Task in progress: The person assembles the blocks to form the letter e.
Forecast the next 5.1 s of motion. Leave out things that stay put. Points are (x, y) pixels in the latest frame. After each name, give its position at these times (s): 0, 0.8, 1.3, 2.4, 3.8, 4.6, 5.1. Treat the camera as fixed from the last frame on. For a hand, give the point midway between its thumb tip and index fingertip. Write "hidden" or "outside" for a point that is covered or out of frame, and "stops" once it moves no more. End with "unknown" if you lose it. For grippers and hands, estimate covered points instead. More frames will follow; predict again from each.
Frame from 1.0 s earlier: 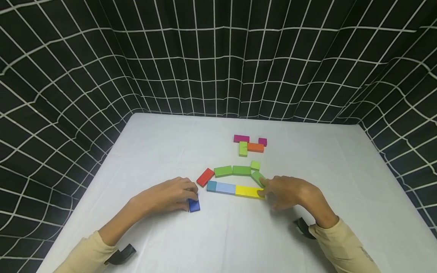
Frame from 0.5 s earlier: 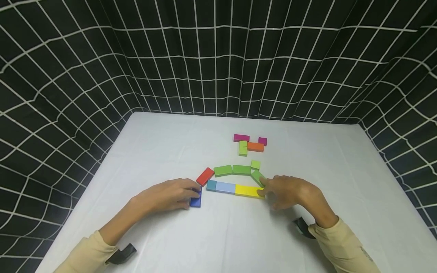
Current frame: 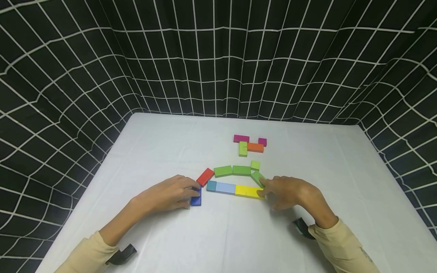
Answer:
lime green rectangular block: (243, 149) (243, 149) (243, 149) (243, 149) (229, 161) (202, 217) (199, 219)
left hand: (198, 202) (198, 203) (197, 202) (244, 155) (234, 164) (212, 219) (210, 219)

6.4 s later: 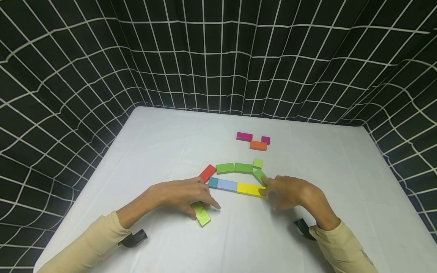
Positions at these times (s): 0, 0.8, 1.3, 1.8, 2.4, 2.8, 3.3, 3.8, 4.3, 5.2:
orange rectangular block: (258, 146) (258, 146) (258, 146) (276, 159) (279, 161) (276, 163) (254, 184) (236, 211) (225, 229) (215, 230)
left hand: (211, 215) (208, 188) stops
right hand: (271, 202) (269, 192) (271, 159) (276, 161) (283, 161) (282, 165) (261, 190) (242, 214) (233, 234) (218, 235)

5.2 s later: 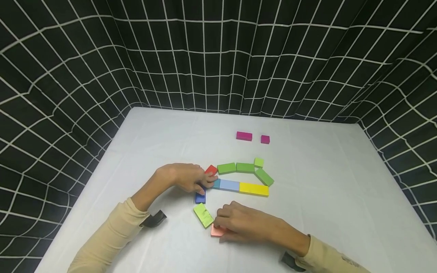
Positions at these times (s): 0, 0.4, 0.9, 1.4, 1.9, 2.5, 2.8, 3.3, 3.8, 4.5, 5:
magenta rectangular block: (244, 136) (244, 136) (244, 136) (244, 136) (244, 137) (248, 142) (248, 142) (250, 151) (250, 177) (249, 229) (245, 230)
right hand: (223, 235) (223, 234) (229, 215) (248, 162) (252, 140) (252, 143) (252, 143) (254, 154) (254, 180) (253, 231) (247, 232)

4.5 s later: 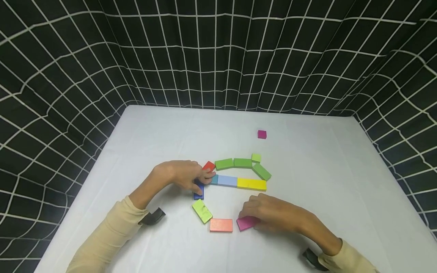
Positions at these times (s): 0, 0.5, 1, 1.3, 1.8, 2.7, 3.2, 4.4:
small lime green square block: (256, 158) (256, 158) (256, 158) (256, 158) (258, 152) (268, 151) (269, 159) (260, 220)
right hand: (251, 225) (246, 226) (250, 214) (259, 175) (265, 151) (272, 153) (270, 164) (257, 223)

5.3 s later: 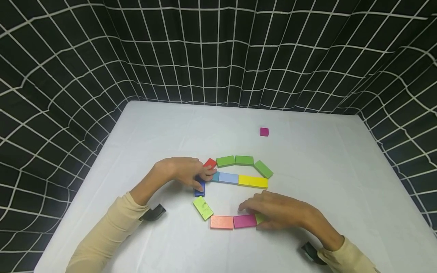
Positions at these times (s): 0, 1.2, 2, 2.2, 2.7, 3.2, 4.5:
small magenta square block: (264, 132) (264, 132) (263, 132) (266, 137) (272, 142) (278, 145) (276, 204)
right hand: (252, 222) (258, 203) (268, 139) (270, 139) (276, 145) (280, 148) (280, 208)

